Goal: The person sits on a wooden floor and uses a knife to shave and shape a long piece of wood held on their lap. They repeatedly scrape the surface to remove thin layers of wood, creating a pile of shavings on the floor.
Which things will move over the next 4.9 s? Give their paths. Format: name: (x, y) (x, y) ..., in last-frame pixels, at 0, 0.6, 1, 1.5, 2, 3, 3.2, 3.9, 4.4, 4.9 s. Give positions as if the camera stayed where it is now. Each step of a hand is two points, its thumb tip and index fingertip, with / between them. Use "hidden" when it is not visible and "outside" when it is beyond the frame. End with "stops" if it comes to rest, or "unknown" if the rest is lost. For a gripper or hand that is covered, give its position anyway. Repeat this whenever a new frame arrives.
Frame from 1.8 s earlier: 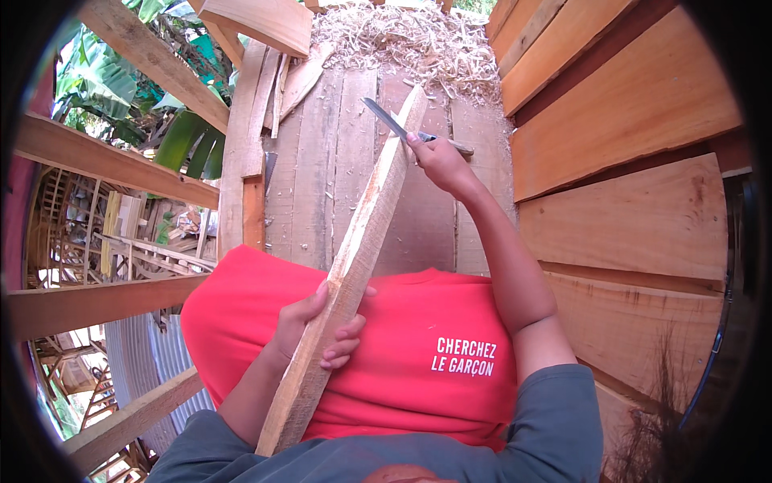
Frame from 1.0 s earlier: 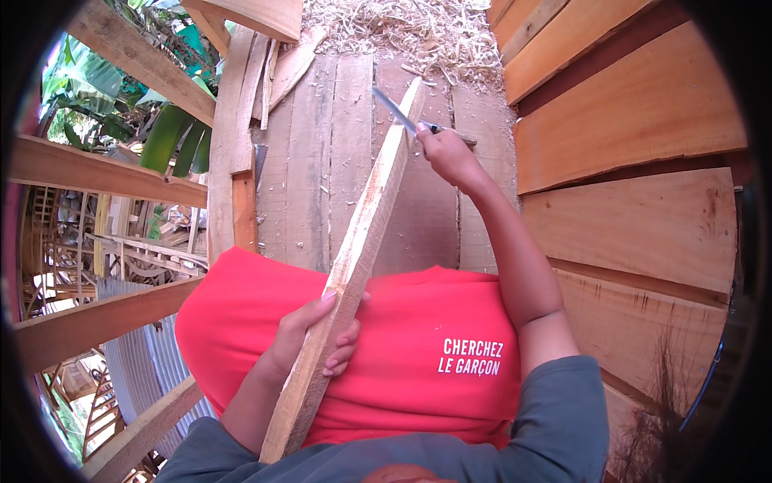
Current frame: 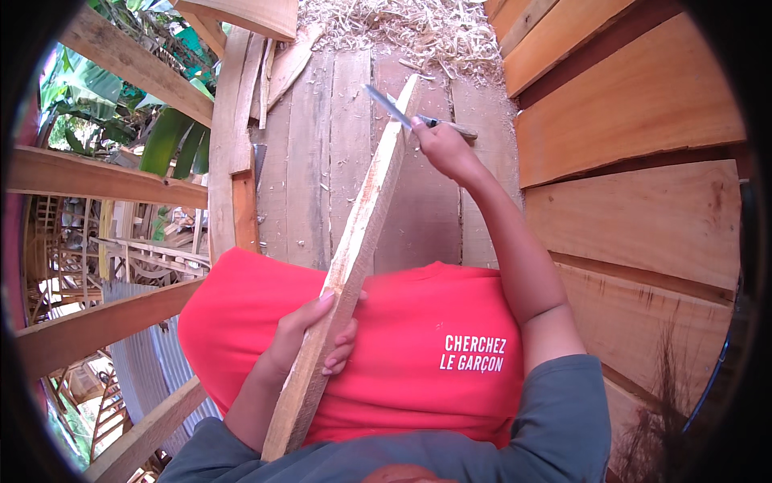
long tapered piece of wood: (352, 263) (351, 264) (351, 264) (349, 264) (341, 259) (345, 260) (344, 260) (338, 259) stops
straight-bladed knife: (408, 123) (390, 135) (405, 130) (384, 148) (390, 144) (401, 136) (404, 133) (383, 157) (388, 149) (384, 159)
left hand: (326, 291)/(365, 299) (328, 290)/(365, 299) (328, 287)/(366, 296) (326, 285)/(364, 294) (320, 282)/(360, 290) (322, 282)/(361, 291) (319, 280)/(359, 289) (317, 280)/(356, 287) stops
right hand: (414, 121)/(431, 157) (403, 129)/(415, 164) (416, 123)/(421, 161) (404, 135)/(414, 172) (403, 139)/(415, 176) (406, 133)/(412, 172) (399, 137)/(409, 178) (391, 154)/(407, 195) (397, 149)/(409, 188) (394, 152)/(413, 191)

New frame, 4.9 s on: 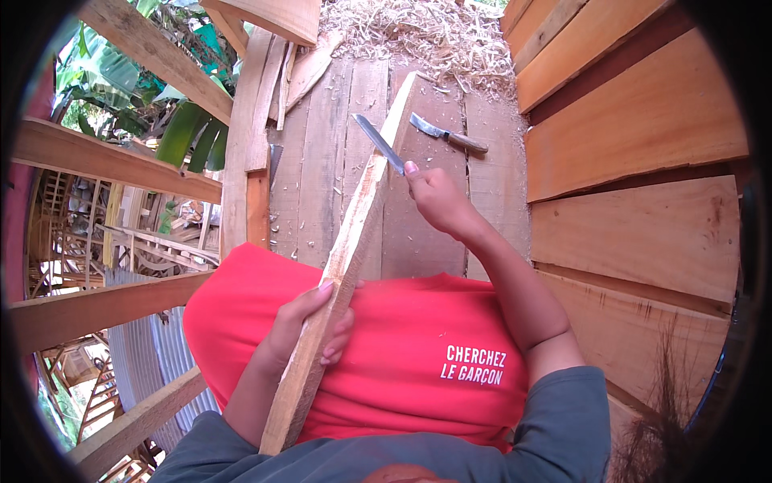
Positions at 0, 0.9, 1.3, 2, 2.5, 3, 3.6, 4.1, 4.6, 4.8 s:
long tapered piece of wood: (346, 260) (344, 257) (344, 254) (314, 184) (343, 17) hidden outside outside outside (67, 95)
straight-bladed knife: (398, 165) (367, 200) (425, 146) (449, 132) (482, 136) (487, 134) (414, 111) (333, 83) (382, 83) (429, 159)
left hand: (326, 277)/(364, 285) (323, 274)/(361, 284) (323, 269)/(359, 278) (345, 200)/(309, 170) (338, 41)/(349, 15) outside outside/(237, 7) outside outside (127, 55)/(119, 30)
right hand: (409, 159)/(424, 199) (382, 186)/(405, 224) (430, 146)/(437, 178) (446, 142)/(443, 168) (475, 145)/(467, 156) (477, 145)/(470, 155) (366, 142)/(397, 141) (289, 133)/(328, 118) (368, 126)/(377, 121) (434, 170)/(434, 169)

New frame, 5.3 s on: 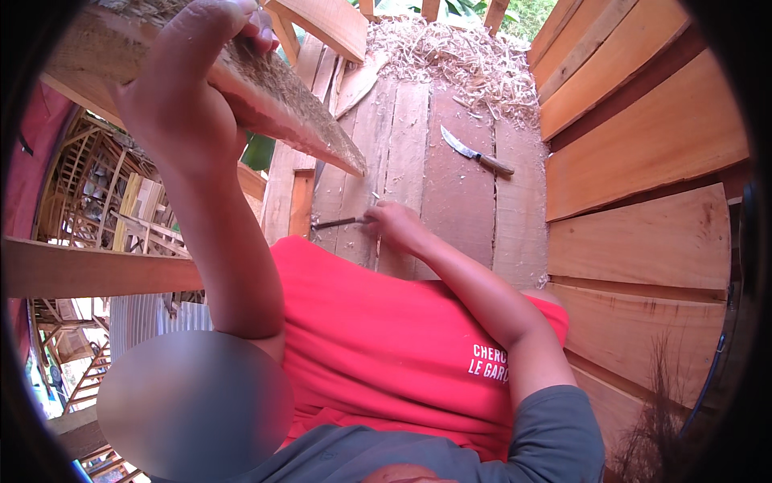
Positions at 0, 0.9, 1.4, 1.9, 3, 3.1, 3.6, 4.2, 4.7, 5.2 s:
long tapered piece of wood: (199, 66) (167, 83) (168, 87) (162, 89) (149, 91) (143, 90) (156, 78) (156, 88) stops
straight-bladed knife: (353, 220) (370, 239) (406, 242) (435, 211) (410, 201) (397, 215) (397, 148) (381, 161) (408, 124) (409, 140)
left hand: (208, 15)/outside (159, 34)/(161, 16) (149, 37)/(147, 25) (133, 44)/(129, 29) (115, 62)/(113, 53) (119, 56)/(115, 50) (140, 38)/(135, 34) (133, 49)/(134, 43) (135, 45)/(134, 42) (128, 48)/(130, 45)
right hand: (379, 226)/(375, 218) (390, 235)/(382, 227) (427, 231)/(416, 224) (458, 196)/(452, 186) (430, 201)/(427, 188) (417, 208)/(414, 195) (405, 167)/(410, 165) (399, 165)/(407, 162) (402, 141)/(413, 142) (427, 146)/(433, 140)

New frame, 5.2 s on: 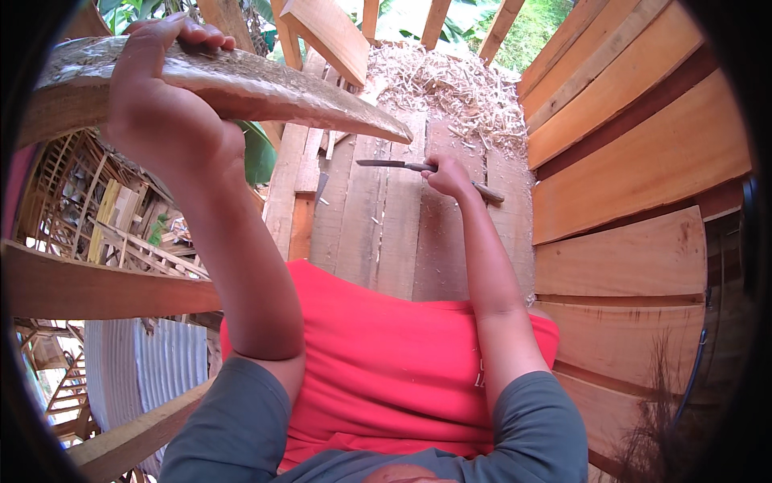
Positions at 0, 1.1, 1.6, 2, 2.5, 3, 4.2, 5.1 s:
long tapered piece of wood: (193, 82) (196, 72) (203, 67) (212, 54) (231, 47) (229, 41) (240, 37) (206, 97)
straight-bladed knife: (407, 165) (459, 159) (474, 179) (479, 200) (488, 186) (469, 183) (452, 122) (430, 192)
left hand: (172, 24)/(172, 21) (182, 18)/(175, 15) (212, 14)/(214, 10) (247, 6)/(241, 5) (260, 3)/(258, 5) (255, 1)/(257, 4) outside/(264, 2) (267, 91)/(218, 67)
right hand: (424, 172)/(430, 167) (471, 179)/(473, 174) (492, 190)/(491, 183) (501, 195)/(493, 186) (504, 199)/(500, 187) (488, 186)/(483, 176) (449, 138)/(453, 142) (424, 214)/(425, 216)

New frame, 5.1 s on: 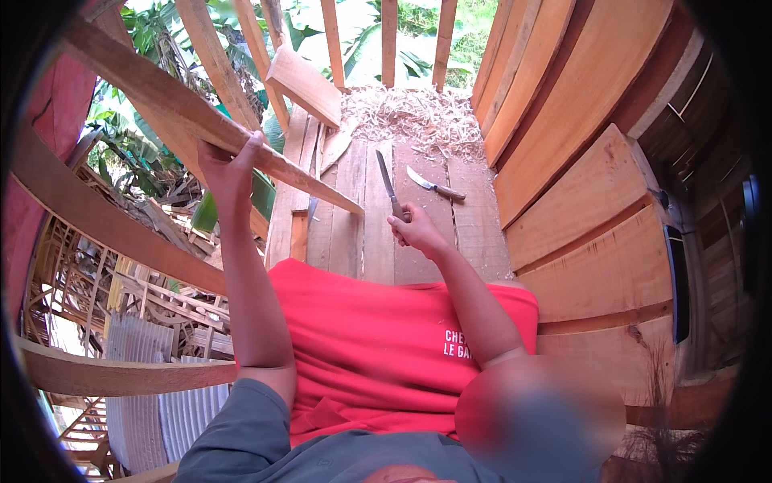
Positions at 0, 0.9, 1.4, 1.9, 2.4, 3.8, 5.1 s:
long tapered piece of wood: (227, 135) (286, 139) (284, 143) (279, 143) (270, 141) (260, 144) (270, 142)
straight-bladed knife: (392, 197) (380, 204) (370, 206) (374, 204) (360, 201) (383, 210) (362, 197)
left hand: (260, 130)/(231, 119) (307, 117)/(276, 105) (309, 120)/(270, 105) (298, 113)/(267, 108) (279, 105)/(257, 108) (265, 115)/(243, 117) (277, 117)/(267, 118)
right hand: (390, 215)/(393, 218) (390, 202)/(388, 228) (395, 205)/(394, 228) (389, 202)/(387, 229) (378, 207)/(378, 224) (380, 213)/(381, 231) (374, 201)/(375, 220)

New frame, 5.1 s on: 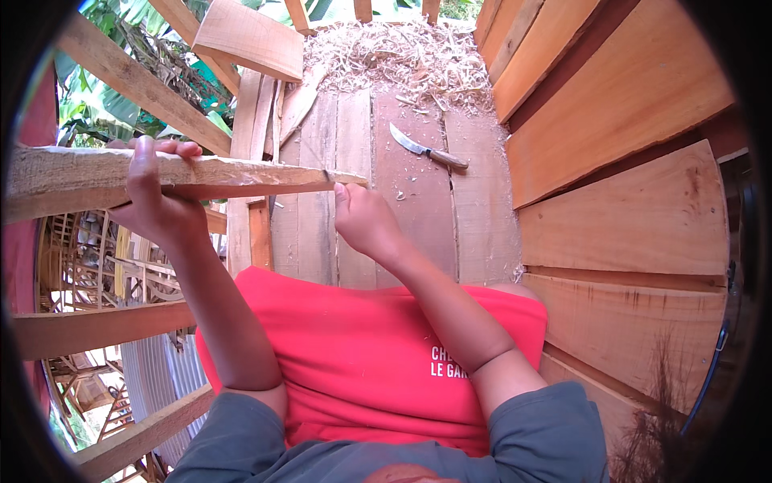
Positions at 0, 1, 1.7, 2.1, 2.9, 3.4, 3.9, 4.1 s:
straight-bladed knife: (329, 179) (337, 178) (355, 182) (370, 181) (364, 185) (354, 175) (336, 173) (338, 171)
left hand: (147, 138)/(143, 139) (146, 146)/(139, 144) (145, 150)/(132, 146) (146, 145)/(138, 139) (143, 150)/(135, 149) (149, 129)/(138, 138) (150, 129)/(138, 144) (154, 123)/(142, 139)
right hand: (344, 185)/(350, 206) (358, 182)/(362, 202) (361, 186)/(369, 205) (370, 188)/(374, 206) (374, 195)/(384, 210) (354, 183)/(357, 204) (349, 182)/(356, 202) (342, 183)/(351, 204)

